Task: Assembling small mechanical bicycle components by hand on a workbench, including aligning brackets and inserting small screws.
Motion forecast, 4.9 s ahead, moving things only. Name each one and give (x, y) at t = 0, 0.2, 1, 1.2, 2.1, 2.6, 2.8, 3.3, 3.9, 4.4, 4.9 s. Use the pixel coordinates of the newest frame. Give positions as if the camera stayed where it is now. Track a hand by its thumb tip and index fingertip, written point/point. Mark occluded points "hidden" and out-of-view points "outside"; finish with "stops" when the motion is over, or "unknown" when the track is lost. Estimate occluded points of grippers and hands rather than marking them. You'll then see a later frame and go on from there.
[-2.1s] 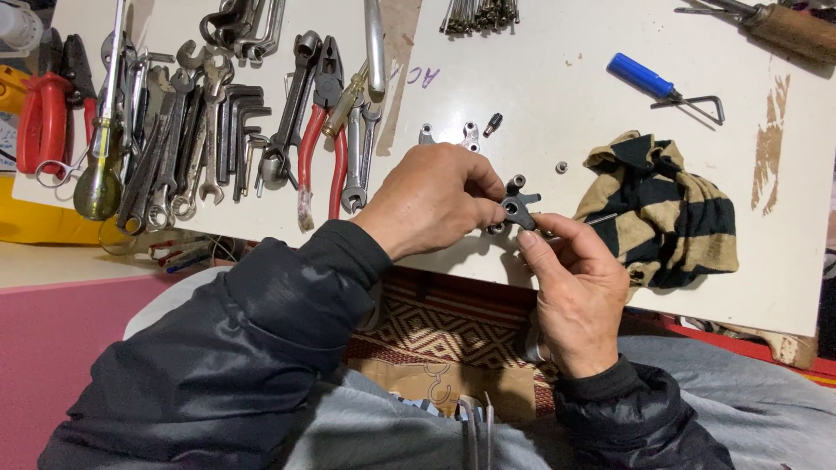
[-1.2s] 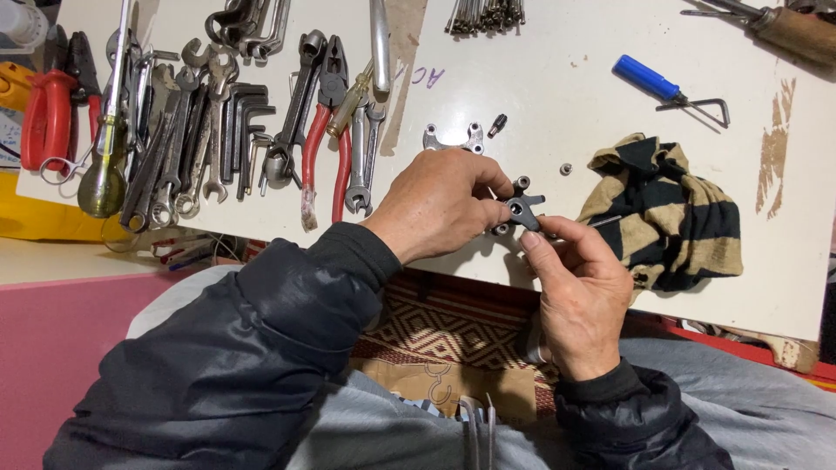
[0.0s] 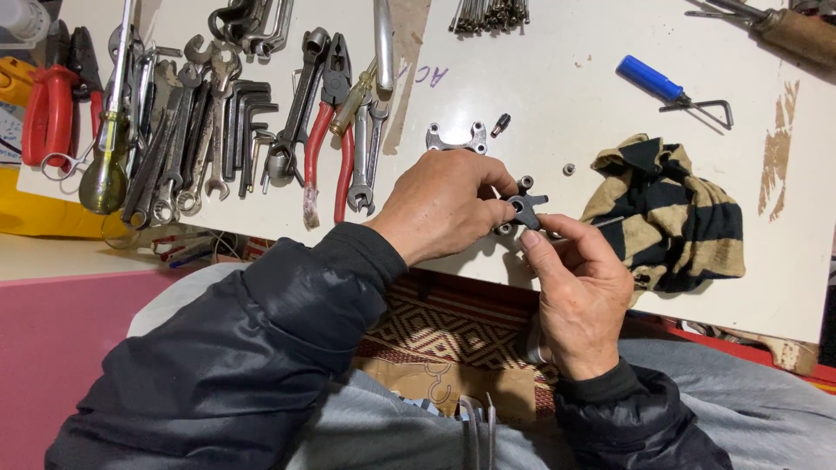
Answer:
right hand: (530, 234)/(544, 216) (530, 233)/(547, 217) (530, 233)/(544, 216) (532, 233)/(548, 216) (530, 232)/(546, 217) (531, 235)/(547, 216) (528, 234)/(545, 216) (527, 237)/(544, 218) (528, 233)/(541, 212) (531, 219)/(531, 220) (528, 213)/(531, 221)

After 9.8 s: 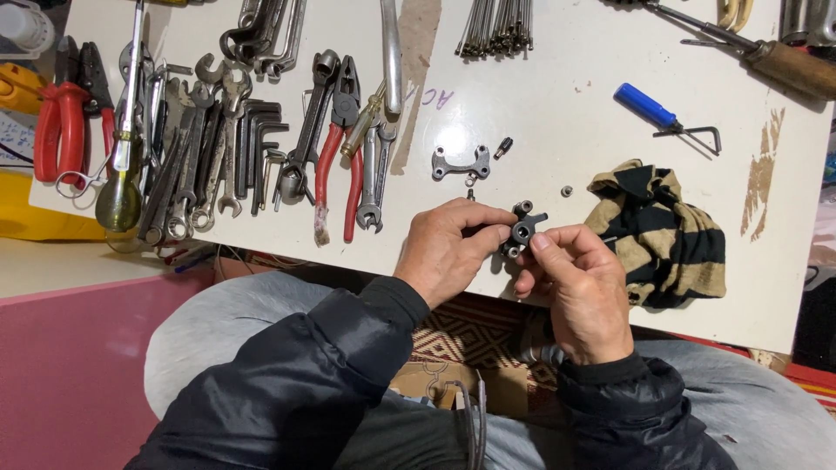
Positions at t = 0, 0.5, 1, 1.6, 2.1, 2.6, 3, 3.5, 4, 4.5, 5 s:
left hand: (503, 227)/(510, 215) (502, 228)/(509, 216) (501, 227)/(510, 216) (504, 227)/(511, 215) (504, 227)/(510, 216) (504, 227)/(510, 216) (505, 227)/(512, 215) (506, 226)/(513, 214) (506, 226)/(512, 214) (506, 226)/(512, 214) (513, 252)/(507, 200)
right hand: (537, 234)/(536, 243) (534, 232)/(533, 237) (531, 234)/(533, 229) (536, 236)/(536, 223) stops

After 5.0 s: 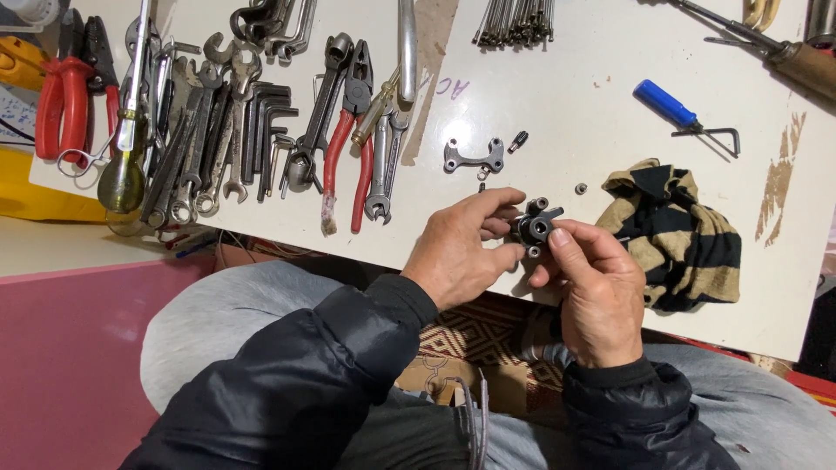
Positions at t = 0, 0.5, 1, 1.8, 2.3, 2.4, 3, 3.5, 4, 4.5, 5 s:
black metal brake lever arm: (546, 235) (599, 231) (589, 242) (575, 250) (582, 249) (574, 251) (551, 240) stops
left hand: (523, 251)/(519, 197) (525, 235)/(531, 211) (532, 231)/(543, 214) (529, 222)/(532, 210) (533, 223)/(525, 220) (534, 222)/(523, 221) (538, 220)/(520, 222) (537, 224)/(518, 225) (542, 227)/(527, 225) (541, 230)/(524, 225) (542, 233)/(531, 225)
right hand: (553, 234)/(550, 224) (616, 233)/(602, 233) (600, 248)/(595, 246) (592, 243)/(583, 244) (566, 251)/(579, 227) (553, 254)/(567, 231) (545, 243)/(556, 222) stops

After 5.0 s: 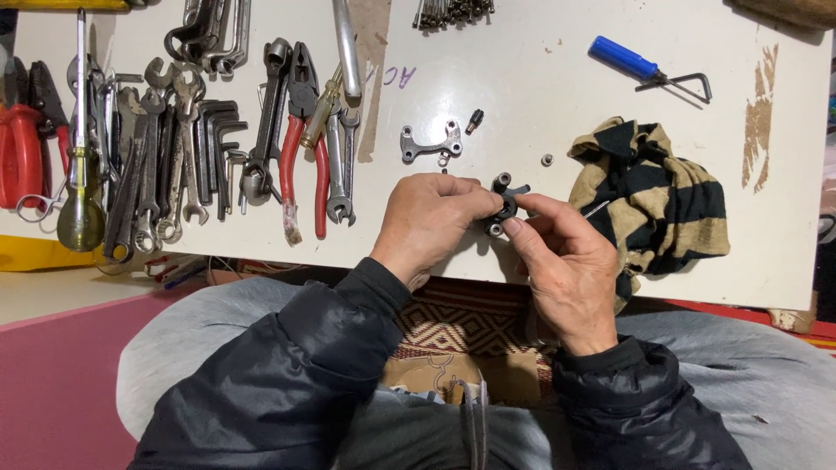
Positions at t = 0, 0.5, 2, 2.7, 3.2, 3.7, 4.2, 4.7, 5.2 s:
right hand: (509, 222)/(518, 200) (509, 221)/(518, 200) (514, 212)/(519, 196) (510, 207)/(513, 205) (510, 206)/(512, 206) (513, 203)/(514, 205) (515, 204)/(514, 203) (507, 211)/(515, 192) (505, 219)/(519, 195)

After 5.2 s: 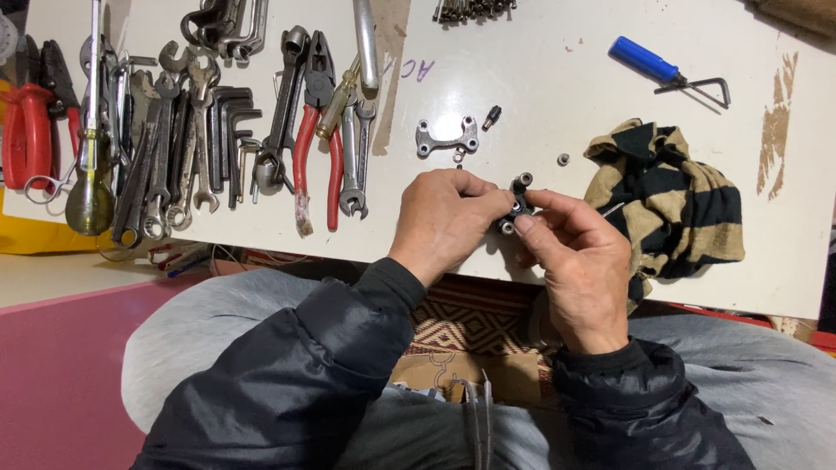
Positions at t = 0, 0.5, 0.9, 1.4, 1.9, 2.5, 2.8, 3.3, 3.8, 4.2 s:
black metal brake lever arm: (525, 210) (525, 209) (524, 210) (522, 210) (522, 209) (525, 210) (530, 210) (561, 217) (578, 210) (573, 215)
left hand: (509, 198)/(494, 201) (508, 200)/(496, 202) (505, 203)/(495, 205) (504, 198)/(493, 200) (505, 195)/(493, 200) (507, 195)/(495, 193) (510, 196)/(496, 191) (509, 199)/(497, 193) (508, 195)/(496, 177) (497, 249)/(511, 157)
right hand: (517, 219)/(532, 194) (515, 219)/(528, 193) (514, 219)/(529, 192) (520, 215)/(528, 195) (519, 205)/(523, 195) (520, 209)/(531, 189) (531, 213)/(546, 188) (550, 231)/(576, 214) (581, 229)/(579, 222) (592, 224)/(565, 221)

